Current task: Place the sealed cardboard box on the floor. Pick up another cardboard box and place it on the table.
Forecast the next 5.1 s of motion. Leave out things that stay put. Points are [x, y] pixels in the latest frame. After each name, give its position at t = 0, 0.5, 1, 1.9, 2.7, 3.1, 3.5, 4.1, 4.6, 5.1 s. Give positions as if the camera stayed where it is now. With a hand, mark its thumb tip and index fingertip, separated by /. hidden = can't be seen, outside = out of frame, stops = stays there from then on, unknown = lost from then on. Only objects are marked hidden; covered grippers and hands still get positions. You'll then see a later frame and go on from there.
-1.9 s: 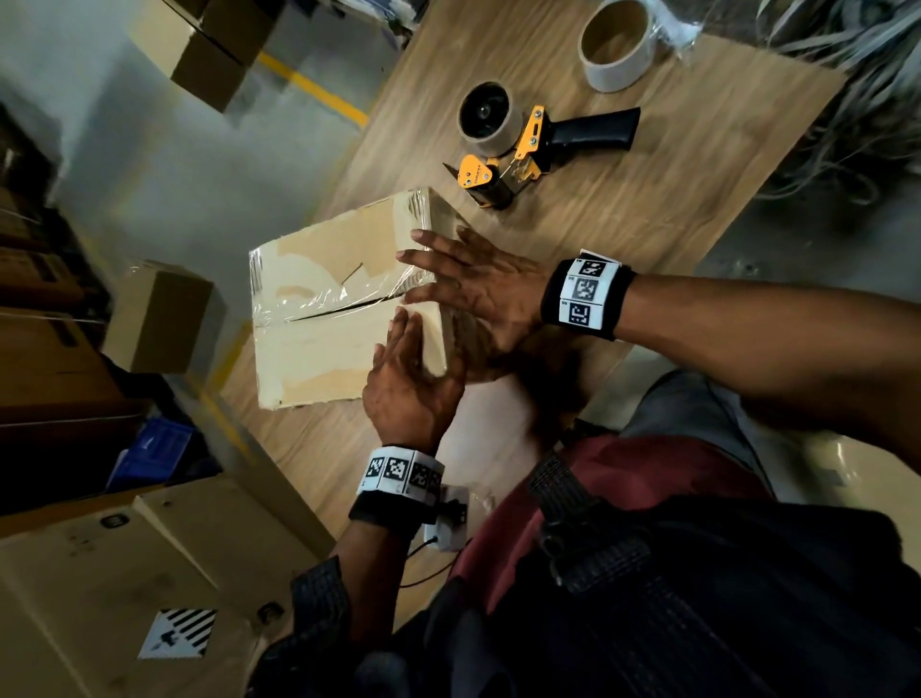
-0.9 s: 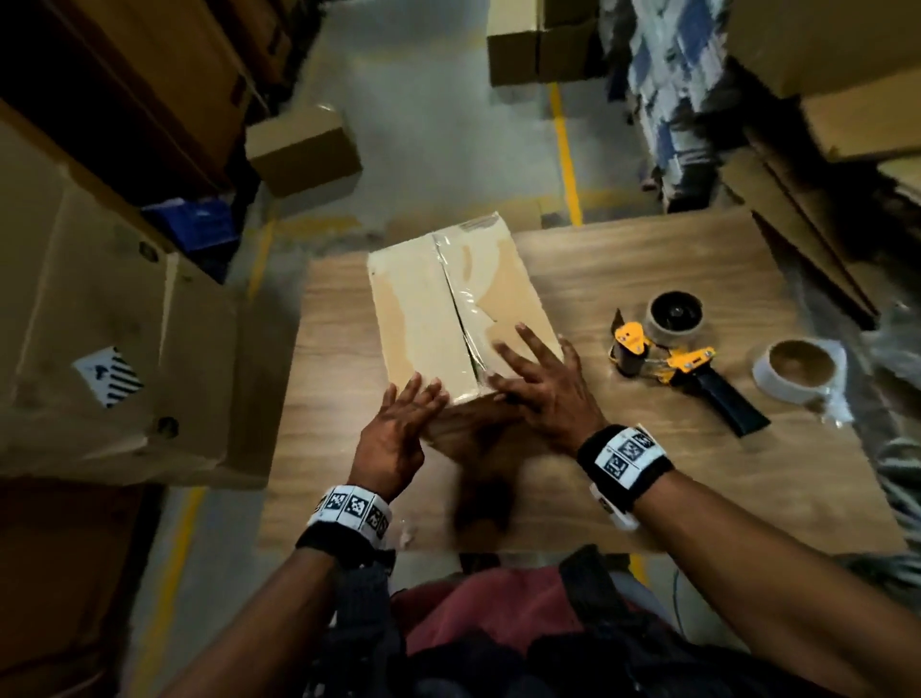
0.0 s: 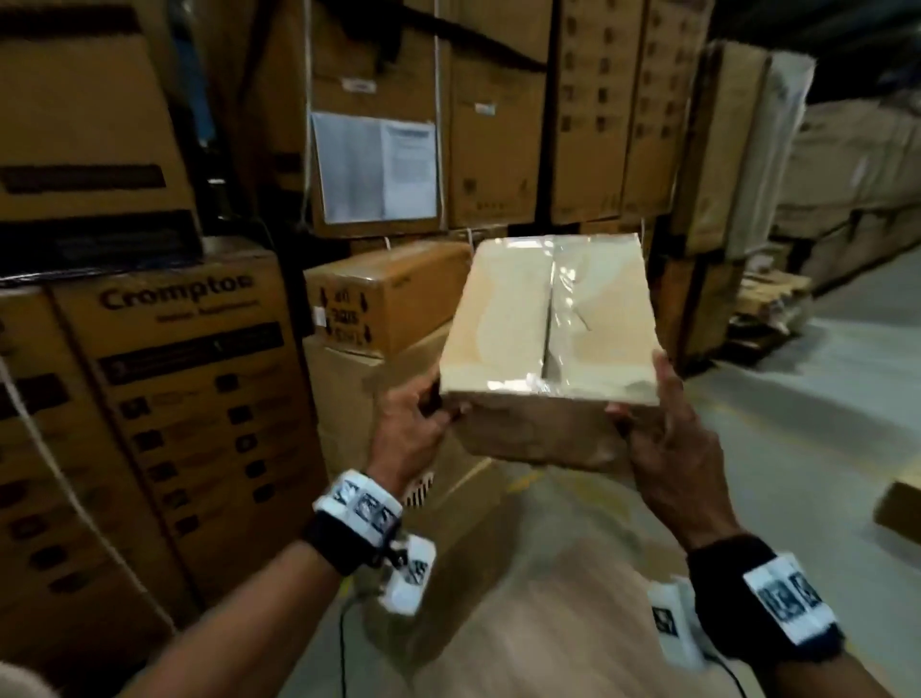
small pale taped cardboard box: [554, 345] [334, 150] [343, 204] hidden hidden hidden hidden [424, 266] hidden hidden
long brown cardboard box: outside outside outside outside outside outside outside [651, 588] [589, 619] [586, 620]
left hand: [477, 420]/[468, 373] [293, 162]/[289, 130] [312, 200]/[312, 188] [652, 350]/[655, 325] outside outside outside [501, 561]/[506, 535] [451, 619]/[449, 570] outside/[714, 637]
right hand: [622, 423]/[667, 368] [407, 184]/[414, 132] [381, 207]/[391, 167] [743, 384]/[768, 367] unknown

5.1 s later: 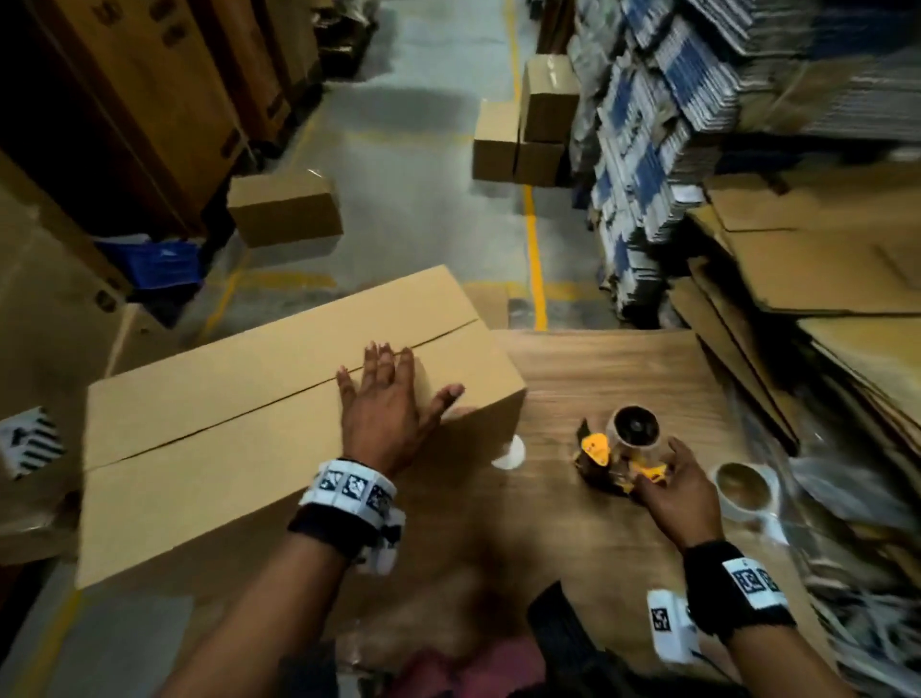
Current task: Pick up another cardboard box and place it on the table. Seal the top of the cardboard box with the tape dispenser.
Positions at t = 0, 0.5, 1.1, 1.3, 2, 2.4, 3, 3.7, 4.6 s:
long brown cardboard box: [295, 429] [319, 426] [370, 462] stops
orange and black tape dispenser: [630, 458] [625, 457] [582, 348] [482, 362] [263, 350] [261, 384] [293, 404] [317, 410] [318, 415]
left hand: [451, 387]/[401, 349] [487, 392]/[423, 347] [515, 410]/[478, 369] [392, 417]/[357, 347] [46, 480]/[137, 485] [91, 492]/[138, 489] [98, 497]/[84, 485] [147, 499]/[145, 486] [150, 490]/[174, 462]
right hand: [626, 470]/[654, 437] [646, 503]/[658, 497] [615, 433]/[622, 414] [519, 468]/[515, 435] [224, 460]/[242, 431] [221, 479]/[220, 423] [279, 466]/[257, 435] [306, 462]/[296, 438] [300, 470]/[270, 445]

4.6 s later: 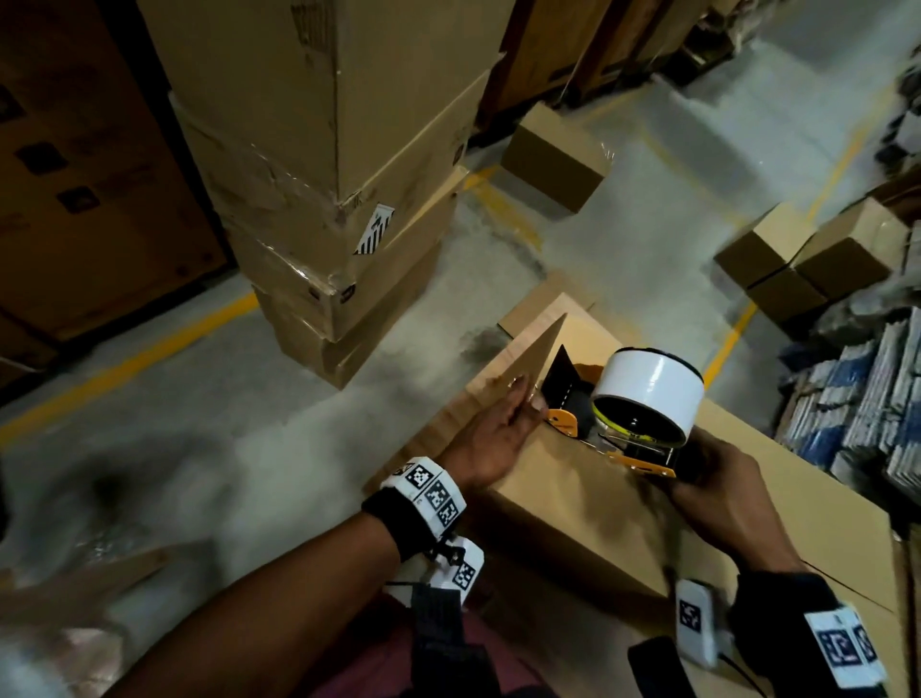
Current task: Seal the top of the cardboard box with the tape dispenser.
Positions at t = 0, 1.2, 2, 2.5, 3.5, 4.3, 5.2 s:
long brown cardboard box: [691, 496] [718, 523] [662, 498] [651, 492] [658, 502] [623, 480] [628, 472]
orange and black tape dispenser: [626, 417] [724, 478] [691, 449] [749, 484] [802, 541] [764, 513] [848, 589]
left hand: [545, 394]/[532, 370] [603, 491]/[565, 393] [635, 523]/[610, 415] [640, 528]/[614, 423] [727, 593]/[681, 473] [704, 579]/[683, 469] [791, 663]/[763, 532]
right hand: [651, 478]/[649, 441] [780, 557]/[766, 516] [742, 534]/[745, 492] [800, 560]/[800, 539] [860, 626]/[869, 585] [822, 591]/[818, 560] [842, 654]/[849, 649]

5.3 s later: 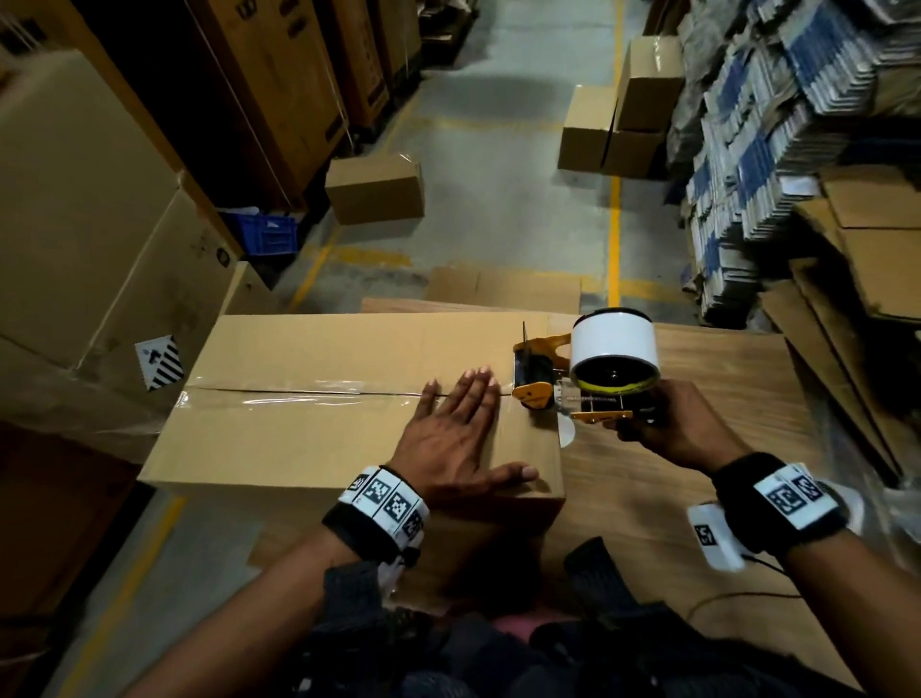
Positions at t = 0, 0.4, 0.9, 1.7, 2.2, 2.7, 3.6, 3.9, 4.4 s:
long brown cardboard box: [363, 412] [363, 409] [369, 408] [374, 411] [374, 413] [391, 409] [406, 411] stops
orange and black tape dispenser: [591, 374] [600, 383] [604, 382] [599, 386] [639, 392] [632, 407] [641, 394] [644, 394] [657, 404]
left hand: [529, 469]/[494, 381] [530, 469]/[495, 381] [530, 467]/[495, 381] [529, 466]/[495, 380] [527, 466]/[495, 381] [593, 453]/[544, 371] stops
right hand: [614, 426]/[616, 418] [632, 432]/[644, 356] [671, 414]/[670, 345] [580, 443]/[573, 416] [648, 446]/[635, 424] [635, 448]/[627, 424] [703, 455]/[668, 421] [714, 453]/[679, 422] [729, 448]/[724, 427]

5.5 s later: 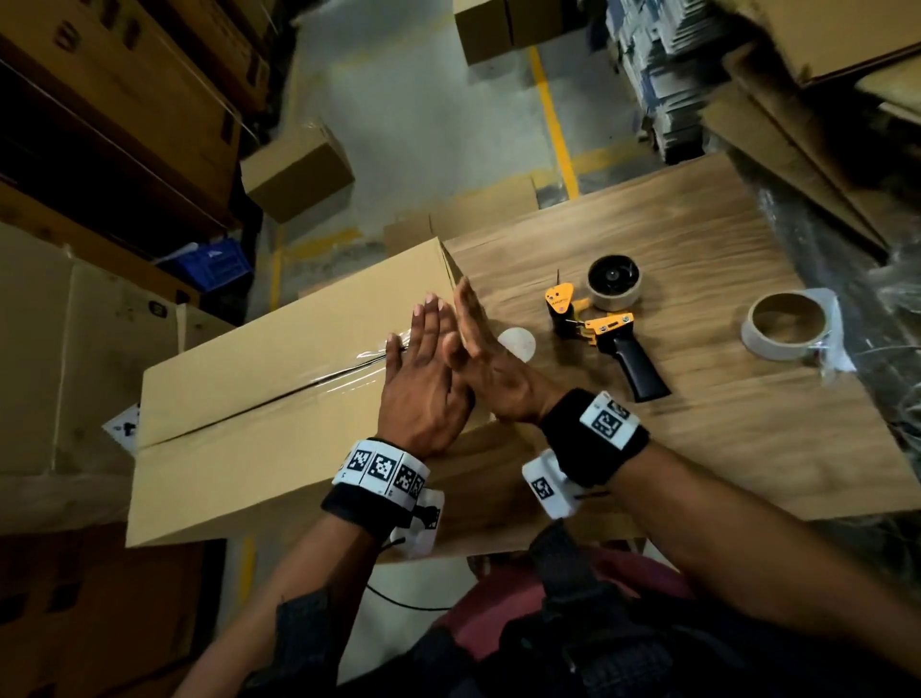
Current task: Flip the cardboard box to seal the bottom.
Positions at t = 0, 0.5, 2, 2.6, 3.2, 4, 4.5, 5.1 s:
long brown cardboard box: [305, 394] [305, 394] [266, 391] [302, 361] [332, 334] [346, 327] stops
orange and black tape dispenser: [604, 317] [604, 317] [604, 317] [604, 317] [604, 317] [597, 318] [506, 291] [389, 372]
left hand: [461, 358]/[448, 306] [459, 354]/[436, 302] [166, 469]/[193, 435] [153, 396]/[149, 380] [328, 397]/[293, 368] [399, 440]/[400, 410] [361, 412]/[364, 387] [295, 441]/[281, 406]
right hand: [444, 337]/[462, 287] [469, 314]/[486, 293] [240, 451]/[248, 417] [386, 351]/[424, 297] [352, 487]/[357, 430] [589, 368]/[612, 371] [564, 360]/[546, 348] [454, 445]/[449, 406]

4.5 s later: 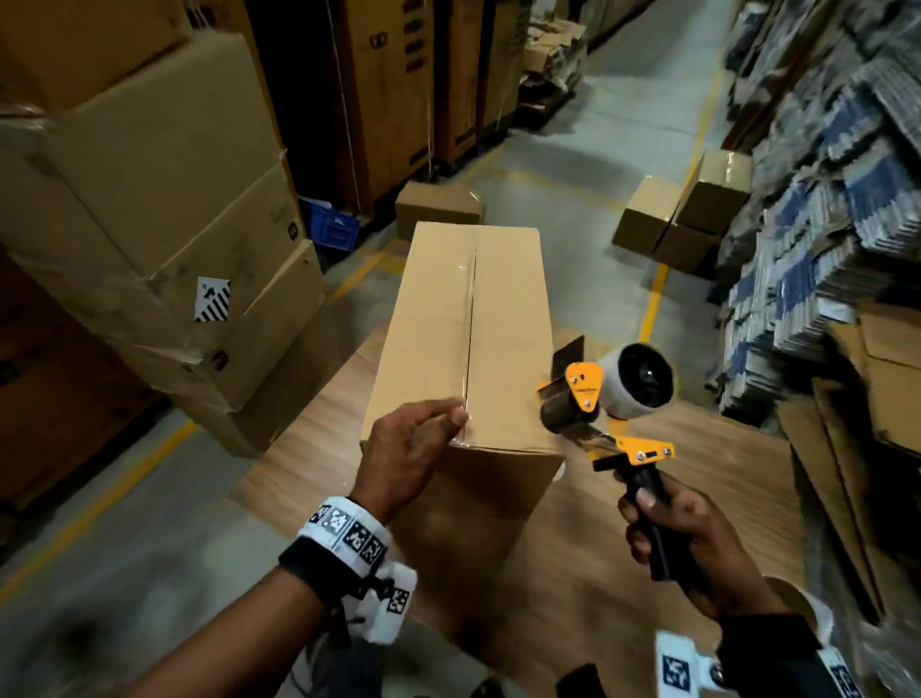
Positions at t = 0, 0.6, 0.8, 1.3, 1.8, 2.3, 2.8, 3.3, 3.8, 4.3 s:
orange and black tape dispenser: [612, 417] [495, 411] [502, 398] [493, 407] [484, 428] [469, 430] [466, 414] [455, 420] [467, 410] [457, 409]
left hand: [465, 420]/[464, 404] [423, 404]/[409, 372] [416, 431]/[411, 400] [417, 462]/[457, 492] [384, 504]/[422, 512] [378, 451]/[385, 479] [338, 413]/[312, 458] [347, 425]/[327, 468] [365, 434]/[373, 496] [410, 495]/[399, 432]
right hand: [633, 497]/[618, 479] [544, 494]/[529, 465] [551, 481]/[538, 460] [543, 490]/[539, 478] [541, 510]/[528, 481] [538, 502]/[519, 464] [537, 469]/[526, 426] [524, 460]/[518, 421] [531, 457]/[520, 422] [518, 452]/[498, 428]

